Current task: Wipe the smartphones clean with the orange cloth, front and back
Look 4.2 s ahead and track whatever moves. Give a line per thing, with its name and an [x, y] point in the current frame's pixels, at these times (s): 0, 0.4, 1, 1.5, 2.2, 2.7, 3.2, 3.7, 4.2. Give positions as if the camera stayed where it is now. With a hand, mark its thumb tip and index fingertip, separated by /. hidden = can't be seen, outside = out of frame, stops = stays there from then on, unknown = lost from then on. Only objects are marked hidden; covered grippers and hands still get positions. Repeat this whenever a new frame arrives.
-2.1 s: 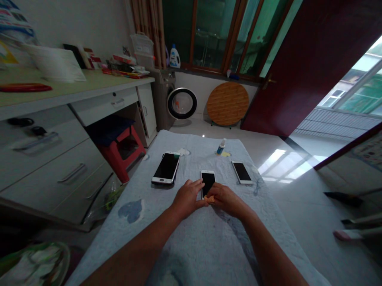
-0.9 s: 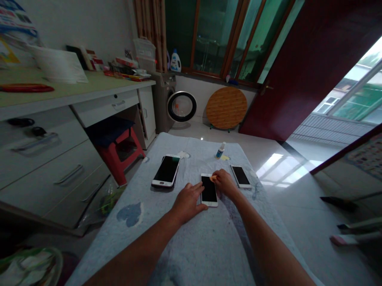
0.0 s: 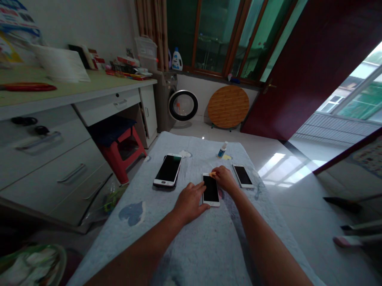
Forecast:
orange cloth: [213, 175] [206, 174] [207, 198] [207, 186] [205, 185] [215, 203] [204, 200] [217, 197] [211, 173]
left hand: [209, 207]/[209, 189] [208, 207]/[209, 189] [207, 207]/[207, 185] [208, 207]/[208, 186] [207, 207]/[205, 180] [209, 208]/[208, 187] stops
right hand: [214, 174]/[211, 174] [207, 174]/[205, 174] [206, 199]/[204, 200] [209, 185]/[206, 186] [204, 186]/[204, 188] [215, 203]/[213, 204] [205, 199]/[204, 203] [219, 197]/[216, 199] [213, 173]/[211, 173]

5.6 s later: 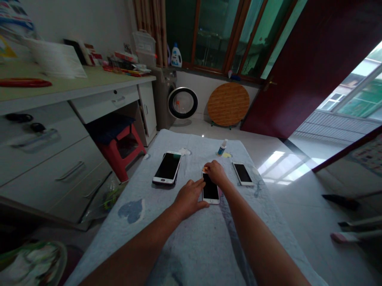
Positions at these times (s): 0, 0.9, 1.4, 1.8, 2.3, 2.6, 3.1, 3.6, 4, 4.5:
orange cloth: [205, 169] [208, 169] [213, 170] [219, 180] [221, 196] [223, 205] [222, 182] [217, 181] [210, 168] [201, 168]
left hand: [208, 206]/[208, 185] [208, 205]/[209, 186] [209, 205]/[208, 185] [209, 205]/[208, 185] [209, 205]/[208, 184] [209, 204]/[208, 185] [208, 205]/[208, 185] [208, 205]/[208, 185] [208, 205]/[208, 186] [207, 204]/[203, 169]
right hand: [207, 168]/[204, 168] [210, 170]/[207, 170] [214, 170]/[211, 171] [220, 177]/[218, 178] [222, 197]/[220, 201] [225, 206]/[223, 212] [225, 180]/[221, 182] [220, 179]/[219, 181] [212, 169]/[210, 169] [201, 170]/[200, 171]

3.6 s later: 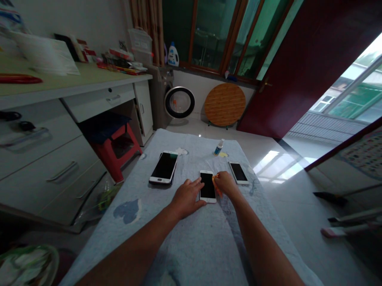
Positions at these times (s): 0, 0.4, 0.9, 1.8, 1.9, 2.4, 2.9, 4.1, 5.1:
orange cloth: [214, 180] [207, 168] [198, 168] [201, 169] [201, 169] [203, 170] hidden hidden [215, 174]
left hand: [205, 204]/[205, 185] [205, 204]/[206, 185] [204, 203]/[200, 169] [202, 198]/[193, 166] [200, 197]/[194, 167] [205, 200]/[195, 168] [205, 199]/[195, 168] [207, 202]/[207, 191] [206, 201]/[207, 190]
right hand: [217, 178]/[216, 180] [209, 168]/[207, 168] [198, 170]/[197, 170] [198, 193]/[197, 194] [198, 196]/[196, 198] [203, 170]/[201, 171] [196, 176]/[196, 179] [197, 175]/[197, 177] [215, 174]/[214, 176]

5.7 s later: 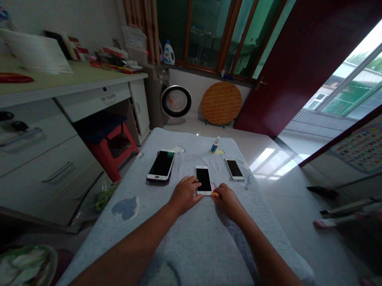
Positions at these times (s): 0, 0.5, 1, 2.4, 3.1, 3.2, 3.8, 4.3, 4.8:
orange cloth: [215, 195] [212, 197] hidden [201, 165] [207, 188] [207, 180] [204, 166] [203, 188] [207, 184]
left hand: [203, 196]/[203, 186] [198, 189]/[202, 184] [199, 189]/[204, 186] [201, 195]/[202, 184] stops
right hand: [214, 194]/[213, 199] [212, 195]/[210, 198] [196, 195]/[193, 195] [201, 165]/[200, 167] [205, 187]/[202, 188] [206, 180]/[203, 181] [202, 167]/[201, 169] [203, 188]/[201, 192] [206, 183]/[203, 184]

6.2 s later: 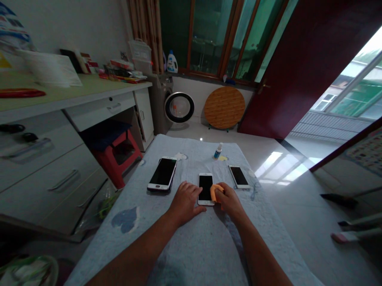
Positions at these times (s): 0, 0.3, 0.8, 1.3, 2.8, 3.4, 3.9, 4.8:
orange cloth: [215, 191] [210, 193] [220, 195] [217, 189] [207, 180] [198, 186] [205, 206] [209, 211]
pink smartphone with white front: [206, 189] [203, 186] [199, 183] [204, 189] stops
left hand: [206, 210]/[204, 191] [207, 204]/[203, 188] [199, 195]/[195, 173] [205, 205]/[203, 182] [203, 208]/[203, 192] [203, 209]/[199, 179] [197, 209]/[203, 190] [196, 209]/[201, 189]
right hand: [216, 190]/[213, 191] [210, 191]/[207, 188] [221, 188]/[219, 187] [215, 186]/[214, 186] [210, 180]/[205, 181] [200, 184]/[196, 186] [209, 205]/[202, 208] [212, 210]/[207, 213]

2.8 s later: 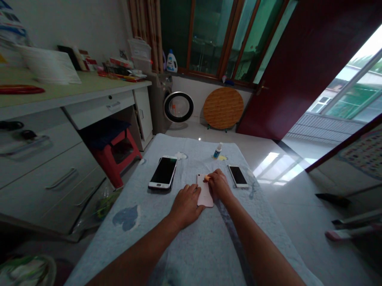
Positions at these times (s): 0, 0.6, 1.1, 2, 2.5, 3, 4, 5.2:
orange cloth: [207, 179] [199, 185] [205, 205] [210, 209] [210, 189] [209, 176] [210, 180] [203, 180]
left hand: [204, 206]/[203, 191] [204, 207]/[200, 178] [198, 208]/[203, 188] stops
right hand: [210, 179]/[205, 180] [201, 183]/[196, 185] [209, 204]/[202, 206] [212, 208]/[207, 211] [213, 188]/[211, 188] [212, 173]/[210, 174] [213, 179]/[212, 181] [204, 178]/[202, 180]

